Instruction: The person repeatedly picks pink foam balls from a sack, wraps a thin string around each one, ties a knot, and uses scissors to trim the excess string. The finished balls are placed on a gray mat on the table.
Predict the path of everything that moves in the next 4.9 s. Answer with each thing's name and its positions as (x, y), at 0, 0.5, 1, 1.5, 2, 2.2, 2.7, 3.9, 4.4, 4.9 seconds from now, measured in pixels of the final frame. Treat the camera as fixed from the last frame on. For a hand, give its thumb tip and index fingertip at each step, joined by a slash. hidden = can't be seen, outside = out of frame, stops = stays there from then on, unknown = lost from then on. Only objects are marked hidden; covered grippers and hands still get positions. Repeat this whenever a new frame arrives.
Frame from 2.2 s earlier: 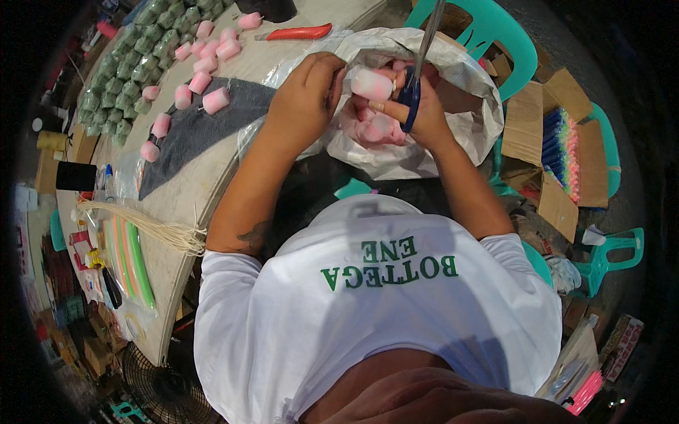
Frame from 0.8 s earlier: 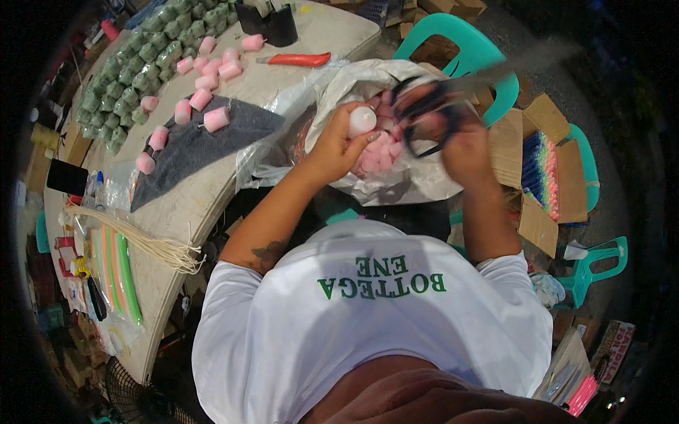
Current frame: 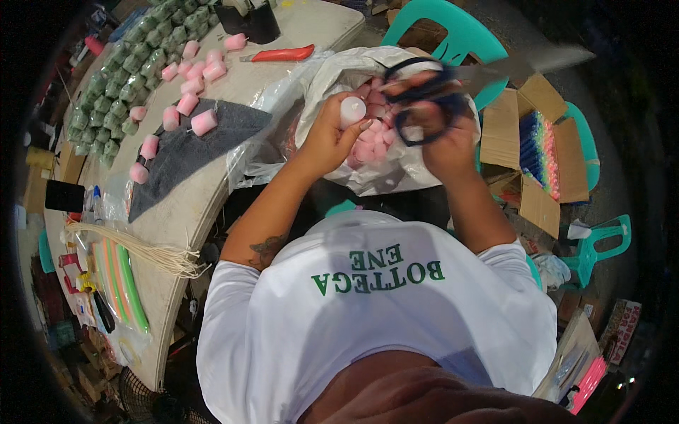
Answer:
blue-handled scissors: (467, 83) (395, 79) (363, 136) (339, 155) (325, 147) (323, 141) (310, 76) (272, 81) stops
pink cylindrical piece: (352, 109) (315, 103) (301, 104) (287, 93) (285, 96) (288, 96) (292, 107) (224, 65) stops
string of pink cylindrical pieces: hidden hidden hidden hidden hidden hidden hidden (362, 124) (186, 62) (186, 142)
pink cylindrical piece: (204, 122) (204, 122) (204, 122) (204, 122) (204, 122) (204, 122) (204, 122) (204, 122) (204, 120) (181, 133)
left hand: (363, 129)/(355, 103) (335, 109)/(336, 100) (298, 98)/(320, 97) (265, 94)/(294, 84) (264, 97)/(291, 83) (264, 98)/(290, 83) (268, 109)/(291, 89) (312, 19)/(349, 47) (214, 102)/(209, 84) (184, 134)/(183, 124)
right hand: (387, 116)/(378, 95) (378, 112)/(376, 97) (362, 153)/(353, 148) (362, 155)/(348, 192) (338, 146)/(332, 180) (335, 147)/(333, 179) (288, 121)/(299, 95) (373, 75)/(356, 81) unknown

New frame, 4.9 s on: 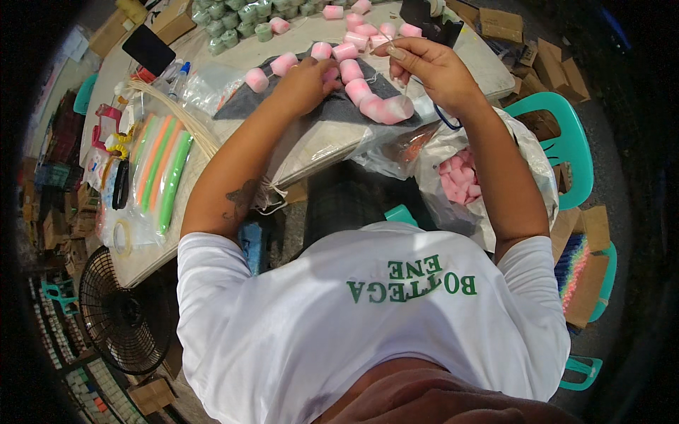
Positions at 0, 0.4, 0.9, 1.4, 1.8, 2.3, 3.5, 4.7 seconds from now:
string of pink cylindrical pieces: (359, 91) (357, 73) (334, 83) (345, 83) stops
pink cylindrical piece: (397, 109) (409, 102) (389, 103) (389, 101) (390, 106) (391, 109) (387, 104) (391, 103)
pink cylindrical piece: (330, 73) (291, 72) stops
left hand: (327, 75)/(331, 66) (403, 100)/(403, 68) (384, 114)/(405, 89) (440, 120)/(441, 116) (434, 127)/(426, 125) (439, 146)/(441, 135) (424, 133)/(422, 129) (419, 120)/(417, 125)
right hand: (395, 50)/(378, 54) (448, 53)/(434, 51) (443, 102)/(433, 103) (450, 129)/(444, 127) (439, 139)/(437, 135) (457, 135)/(456, 128) (448, 136)/(446, 132) (430, 129)/(425, 132)

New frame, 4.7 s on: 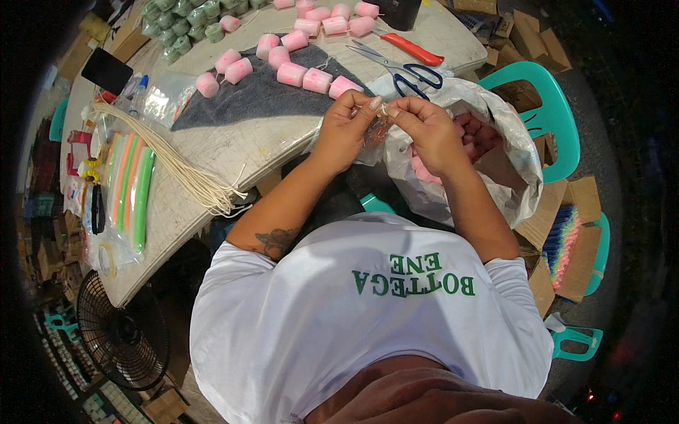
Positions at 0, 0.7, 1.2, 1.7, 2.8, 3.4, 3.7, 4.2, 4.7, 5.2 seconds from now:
pink cylindrical piece: (344, 88) (341, 87) (340, 86) (337, 84) (334, 92) (333, 90) (337, 88) (335, 90) (341, 98) (359, 88)
left hand: (377, 103)/(376, 108) (380, 106)/(380, 108) (378, 103)/(375, 104) (372, 105)/(371, 103) (380, 110)/(372, 113) (378, 111)/(369, 113) (372, 103)/(363, 110) (376, 111)/(367, 119) (346, 127)/(358, 100) (360, 103)/(365, 75)
right hand: (389, 111)/(385, 114) (392, 108)/(387, 111) (389, 105)/(383, 106) (381, 122)/(375, 125) (390, 124)/(382, 121) (384, 122)/(382, 121) (386, 119)/(388, 112) (384, 122)/(384, 115) (394, 133)/(385, 116) (410, 86)/(412, 70)

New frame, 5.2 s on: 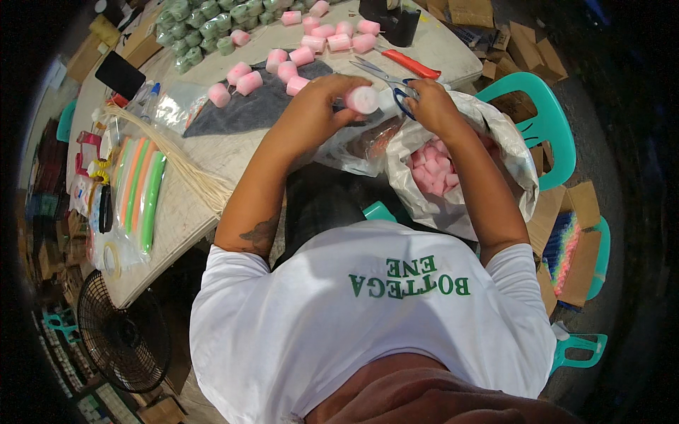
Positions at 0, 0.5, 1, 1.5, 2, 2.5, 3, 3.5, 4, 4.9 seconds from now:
blue-handled scissors: (390, 81) (407, 85) (450, 85) (437, 78) (424, 82) (426, 93) (360, 132) (409, 112) (405, 93) (383, 74)
string of pink cylindrical pieces: (297, 86) (301, 87) (303, 87) (304, 87) (303, 87) (290, 72) (288, 71) (319, 91) (319, 91) (306, 88)
pink cylindrical piece: (362, 101) (364, 91) (380, 100) (376, 100) (369, 98) (321, 69) (309, 74) (317, 56) (339, 51) (337, 54)
left hand: (362, 115)/(368, 88) (378, 108)/(366, 76) (385, 119)/(377, 85) (384, 119)/(374, 87) (380, 117)/(371, 85) (324, 72)/(331, 59) (291, 76)/(315, 63) (331, 61)/(322, 46) (339, 75)/(343, 65) (339, 112)/(342, 82)
right hand: (409, 100)/(411, 84) (408, 99)/(413, 89) (435, 110)/(439, 85) (421, 116)/(425, 88) (410, 106)/(411, 84) (423, 142)/(406, 130) (383, 145)/(361, 174) (398, 128)/(396, 142) (413, 106)/(426, 101) (347, 100)/(347, 93)

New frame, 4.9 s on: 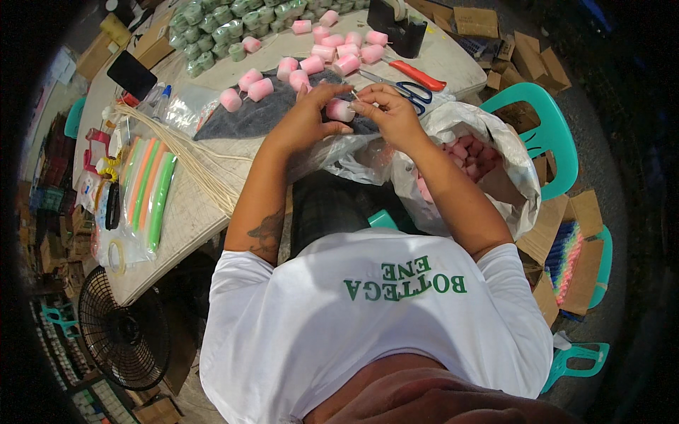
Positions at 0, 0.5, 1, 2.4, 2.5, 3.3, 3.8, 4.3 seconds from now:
left hand: (348, 121)/(351, 92) (353, 102)/(352, 94) (352, 93)/(354, 90) (369, 119)/(364, 117) (365, 117)/(362, 115) (363, 110)/(360, 113) (365, 109)/(356, 117) (366, 111)/(357, 118)
right hand: (356, 109)/(356, 103) (358, 115)/(359, 105) (363, 104)/(358, 99) (386, 117)/(385, 112) (382, 122)/(382, 118) (372, 118)/(374, 111) stops

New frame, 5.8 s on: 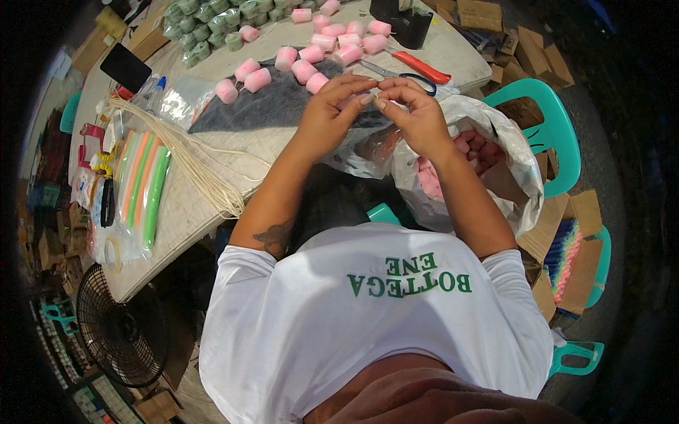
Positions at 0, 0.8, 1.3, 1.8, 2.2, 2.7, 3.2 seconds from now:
left hand: (368, 102)/(371, 85) (367, 98)/(369, 93) (369, 106)/(369, 99) (362, 99)/(361, 99) (361, 97)/(363, 101) stops
right hand: (379, 106)/(379, 100) (382, 102)/(375, 100) (387, 109)/(389, 103) (370, 111)/(365, 109) (370, 111)/(371, 103) (371, 108)/(367, 107) (372, 110)/(374, 103)

